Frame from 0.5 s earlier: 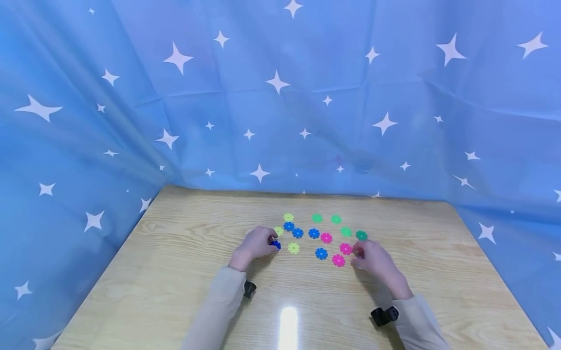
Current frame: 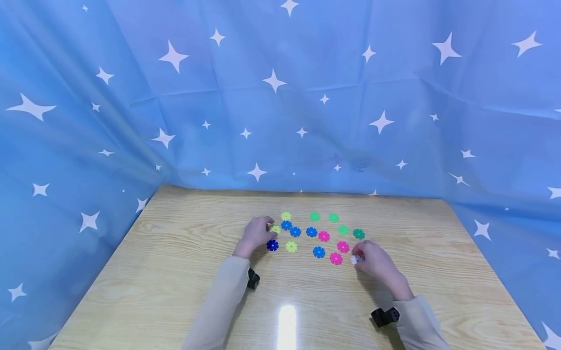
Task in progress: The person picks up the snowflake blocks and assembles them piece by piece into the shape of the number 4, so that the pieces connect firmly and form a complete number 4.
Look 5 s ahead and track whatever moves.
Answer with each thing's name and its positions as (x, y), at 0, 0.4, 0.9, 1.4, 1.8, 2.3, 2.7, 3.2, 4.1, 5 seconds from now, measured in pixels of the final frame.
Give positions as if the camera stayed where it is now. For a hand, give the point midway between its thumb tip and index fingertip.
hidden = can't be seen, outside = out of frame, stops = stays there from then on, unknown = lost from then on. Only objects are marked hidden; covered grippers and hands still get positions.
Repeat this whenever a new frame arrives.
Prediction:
yellow snowflake block: (275, 229) (275, 229) (277, 231) (284, 235) (292, 239) (301, 244) (301, 245) (302, 244) (294, 234) (290, 234)
white snowflake block: (356, 260) (356, 260) (360, 264) (347, 255) (328, 250) (313, 245) (311, 245) (310, 244) (303, 236) (299, 236)
left hand: (282, 229) (282, 232) (281, 229) (288, 235) (297, 242) (304, 245) (305, 247) (307, 244) (299, 236) (295, 236)
right hand: (362, 261) (363, 262) (368, 261) (359, 254) (340, 250) (325, 245) (322, 246) (321, 244) (371, 242) (371, 249)

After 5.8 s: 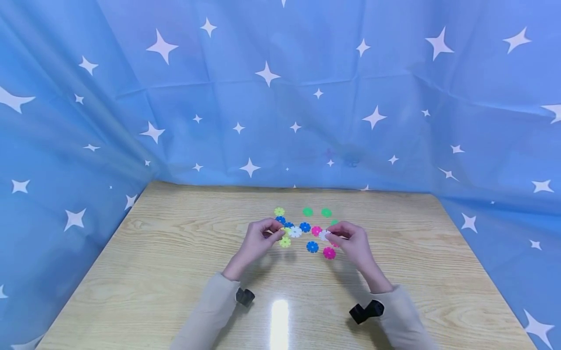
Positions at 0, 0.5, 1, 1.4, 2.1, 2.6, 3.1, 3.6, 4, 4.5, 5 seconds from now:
yellow snowflake block: (287, 230) (287, 231) (288, 231) (288, 231) (288, 221) (279, 219) (269, 221) (259, 218) (258, 215) stops
white snowflake block: (295, 232) (297, 233) (296, 233) (297, 233) (296, 223) (291, 220) (281, 222) (271, 218) stops
pale lavender snowflake block: (324, 235) (309, 230) (309, 230) (307, 231) (308, 222) (303, 222) (293, 223) (282, 218) (281, 216) stops
pink snowflake block: (336, 241) (336, 241) (336, 241) (336, 241) (336, 241) (336, 241) (336, 241) (336, 241) (336, 241) (336, 239) (315, 228)
left hand: (291, 232) (293, 233) (292, 233) (293, 233) (292, 222) (301, 225) (297, 224) (287, 221) stops
right hand: (334, 233) (320, 231) (320, 231) (318, 231) (317, 224) (314, 222) (308, 224) (339, 233) (343, 241) (346, 238) (325, 226)

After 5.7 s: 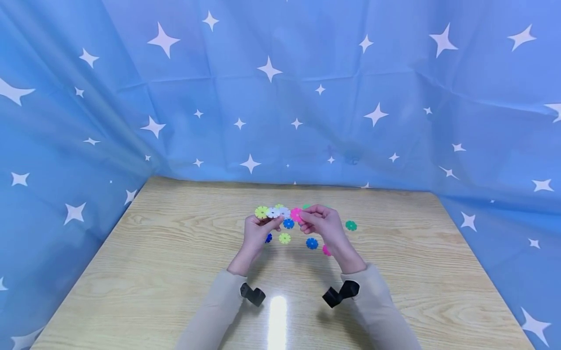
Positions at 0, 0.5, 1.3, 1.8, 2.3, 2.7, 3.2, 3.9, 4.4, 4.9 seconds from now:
yellow snowflake block: (261, 212) (262, 214) (254, 209) (248, 207) (248, 207) (247, 207) (249, 207) stops
white snowflake block: (273, 213) (273, 214) (266, 209) (260, 207) (260, 207) (259, 207) (260, 207) stops
pale lavender snowflake block: (284, 213) (285, 214) (276, 209) (270, 207) (270, 206) (270, 206) (272, 207) stops
pink snowflake block: (296, 215) (294, 216) (287, 212) (280, 209) (281, 209) (280, 209) (281, 210) (285, 212) stops
pink snowflake block: (327, 250) (327, 250) (327, 250) (327, 250) (329, 248) (330, 247) (325, 242) (309, 221) (298, 216) (296, 216)
left hand: (289, 217) (289, 218) (284, 213) (278, 211) (277, 210) (277, 210) (279, 211) (281, 213) stops
right hand: (308, 213) (305, 215) (307, 219) (330, 240) (336, 250) (336, 249) (335, 240) (319, 220) (309, 215) (307, 218)

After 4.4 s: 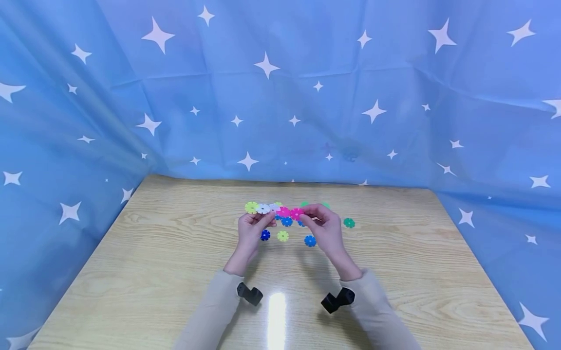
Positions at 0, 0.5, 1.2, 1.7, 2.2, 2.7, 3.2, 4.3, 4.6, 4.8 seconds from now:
yellow snowflake block: (252, 208) (250, 207) (253, 207) (249, 200) (243, 202) (238, 203) (227, 204) stops
white snowflake block: (263, 208) (262, 208) (266, 208) (261, 203) (255, 204) (250, 205) (239, 206) stops
pale lavender snowflake block: (274, 208) (272, 208) (277, 208) (272, 205) (265, 206) (260, 207) (249, 206) stops
pink snowflake block: (284, 212) (283, 212) (287, 212) (282, 208) (276, 209) (270, 209) (259, 208) stops
pink snowflake block: (296, 214) (294, 214) (298, 213) (294, 210) (287, 212) (282, 211) (270, 209) stops
pink snowflake block: (315, 226) (315, 226) (315, 226) (315, 226) (315, 226) (315, 226) (315, 226) (316, 226) (306, 222) (298, 219)
right hand: (307, 213) (305, 216) (307, 215) (305, 208) (298, 210) (302, 209) (321, 220) (324, 224) (316, 221) (308, 217)

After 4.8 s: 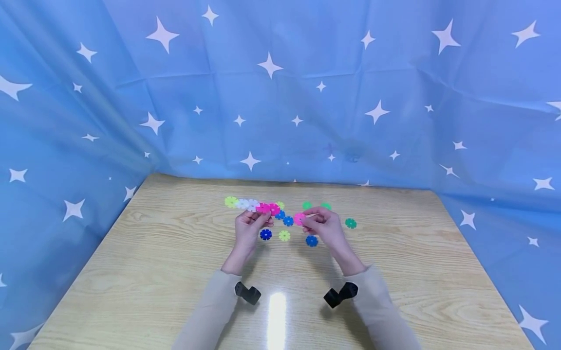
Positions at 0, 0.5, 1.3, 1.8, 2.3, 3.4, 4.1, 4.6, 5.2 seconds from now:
yellow snowflake block: (231, 202) (234, 204) (233, 207) (237, 207) (230, 205) (229, 210) (232, 211) stops
pink snowflake block: (300, 219) (289, 217) (287, 219) (288, 217) (283, 212) (284, 210) (285, 211) stops
blue snowflake block: (311, 241) (311, 241) (311, 241) (311, 241) (311, 241) (313, 242) (304, 217) (299, 212) (296, 214)
right hand: (310, 217) (300, 215) (296, 218) (298, 217) (314, 230) (319, 240) (314, 215) (310, 212) (307, 216)

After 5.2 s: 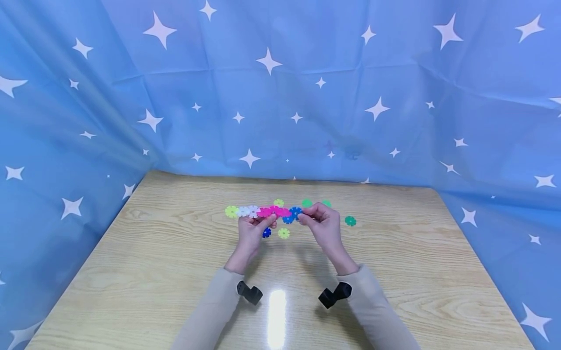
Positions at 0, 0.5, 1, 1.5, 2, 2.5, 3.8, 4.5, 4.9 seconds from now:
yellow snowflake block: (231, 212) (234, 199) (255, 172) (283, 151) (290, 153) (283, 152) (291, 154) (302, 160) (308, 163)
white snowflake block: (244, 212) (246, 201) (262, 181) (286, 162) (289, 163) (280, 162) (286, 162) (296, 168) (302, 171)
pale lavender snowflake block: (253, 212) (256, 203) (268, 190) (286, 173) (288, 174) (277, 172) (280, 171) (290, 176) (296, 178)
pink snowflake block: (265, 212) (267, 206) (274, 198) (287, 183) (286, 184) (274, 183) (275, 181) (284, 184) (289, 185)
pink snowflake block: (274, 211) (277, 208) (281, 204) (288, 194) (286, 195) (272, 191) (271, 189) (278, 192) (283, 193)
pink snowflake block: (285, 213) (287, 210) (286, 213) (288, 204) (284, 204) (268, 200) (267, 198) (272, 201) (277, 201)
blue snowflake block: (295, 212) (297, 212) (293, 220) (288, 214) (283, 214) (265, 210) (261, 207) (267, 209) (271, 210)
dark green snowflake block: (351, 221) (351, 221) (351, 221) (351, 221) (351, 221) hidden (346, 221) (306, 215) (287, 211)
left hand: (283, 215) (284, 210) (284, 205) (288, 212) (285, 216) (269, 211) (266, 208) (272, 209) (276, 210)
right hand: (307, 214) (306, 214) (300, 223) (297, 218) (294, 221) (334, 215) (357, 219) (316, 216) (299, 212)

